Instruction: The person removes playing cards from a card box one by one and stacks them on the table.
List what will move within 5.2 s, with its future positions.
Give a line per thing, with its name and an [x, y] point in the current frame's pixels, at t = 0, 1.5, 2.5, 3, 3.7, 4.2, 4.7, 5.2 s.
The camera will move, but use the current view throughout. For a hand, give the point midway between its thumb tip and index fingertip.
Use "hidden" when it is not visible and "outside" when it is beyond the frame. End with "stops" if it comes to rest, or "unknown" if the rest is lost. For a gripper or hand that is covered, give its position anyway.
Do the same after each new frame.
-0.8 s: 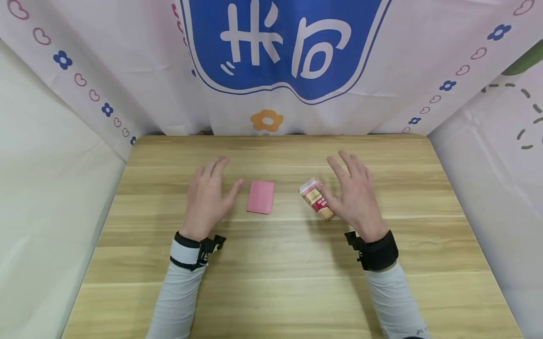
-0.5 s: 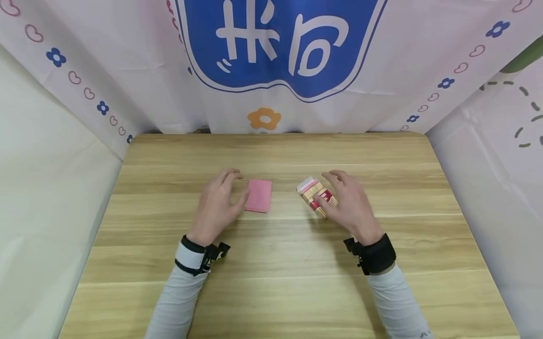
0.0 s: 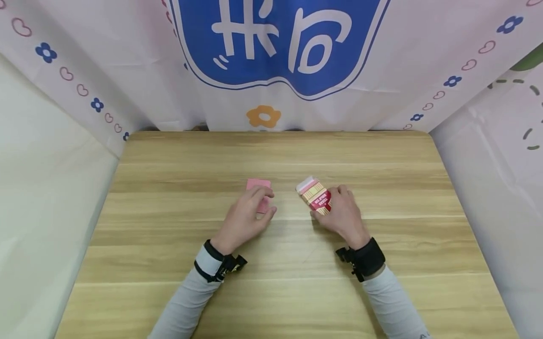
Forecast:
red and yellow card box: [316, 196] [314, 203] stops
left hand: [267, 203] [291, 191] [291, 201] [290, 199] [252, 170] [252, 177] [255, 176] [289, 198]
right hand: [313, 203] [307, 205] [303, 210] [307, 206] stops

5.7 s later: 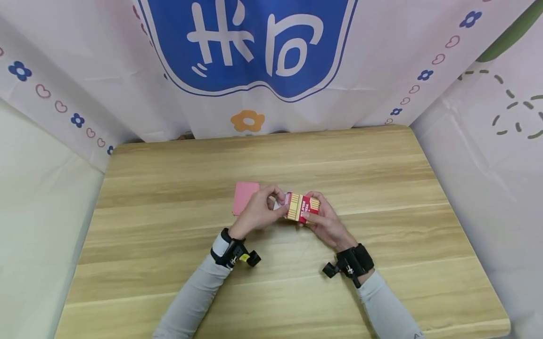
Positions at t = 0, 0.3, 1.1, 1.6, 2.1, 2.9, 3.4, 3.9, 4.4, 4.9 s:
pink-backed playing card: hidden [283, 203] [245, 196] [245, 199] [239, 203] [239, 203] [239, 203] [239, 203] [239, 203] hidden
pink-backed playing card: hidden hidden hidden hidden hidden hidden hidden [276, 200] [250, 188] [242, 196]
left hand: [278, 205] [272, 202] [240, 181] [239, 182] [250, 176] [280, 202] [279, 204] [263, 191] [238, 172] [234, 180]

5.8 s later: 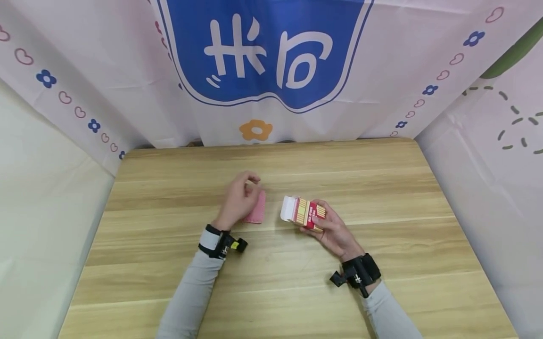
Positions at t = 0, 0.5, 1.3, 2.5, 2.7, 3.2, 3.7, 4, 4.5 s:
pink-backed playing card: hidden hidden [285, 205] [254, 204] [253, 205] [252, 201] [252, 201] [252, 201] hidden
left hand: [254, 185] [285, 208] [268, 198] [246, 187] [245, 188] [246, 185] [285, 207] [285, 213] [267, 196]

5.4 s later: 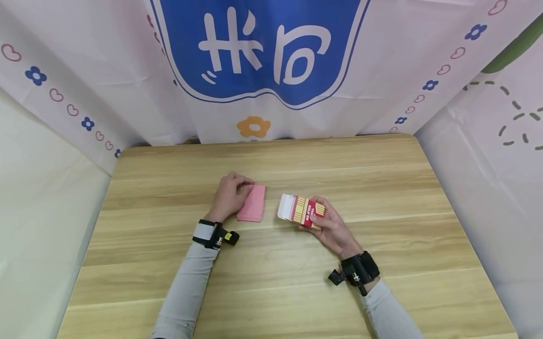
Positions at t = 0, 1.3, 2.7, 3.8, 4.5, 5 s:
pink-backed playing card: hidden hidden [263, 194] [251, 204] [245, 200] [245, 200]
left hand: [245, 185] [282, 204] [249, 180] [242, 186] [282, 200] [285, 211]

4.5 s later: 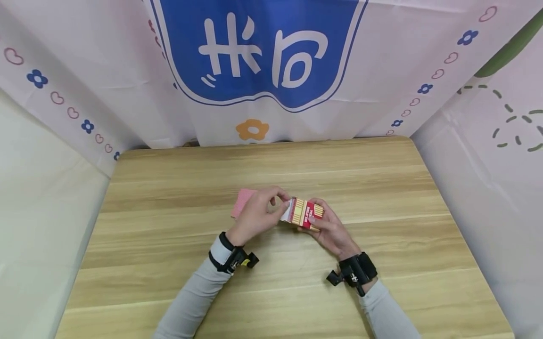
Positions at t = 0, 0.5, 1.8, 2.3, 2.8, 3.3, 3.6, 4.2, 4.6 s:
pink-backed playing card: hidden hidden hidden hidden hidden hidden hidden [262, 202] [249, 203]
left hand: [280, 201] [284, 212] [237, 185] [241, 190] [256, 188] [281, 211] [281, 212] [248, 188] [241, 186]

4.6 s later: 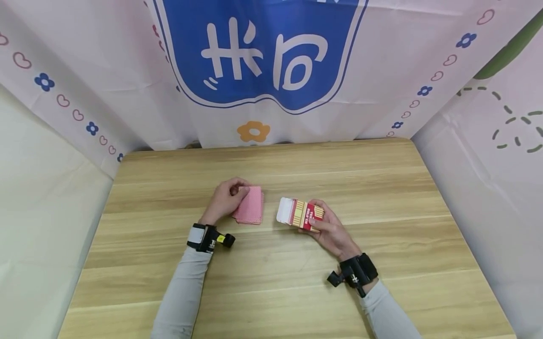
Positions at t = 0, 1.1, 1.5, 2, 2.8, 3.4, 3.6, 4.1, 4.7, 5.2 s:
pink-backed playing card: hidden hidden hidden [287, 209] [250, 198] [250, 205] [250, 206] [250, 207] [250, 207] hidden
left hand: [242, 187] [270, 196] [284, 211] [276, 208] [241, 183] [242, 189] [242, 190] [249, 184] [282, 215] [267, 202]

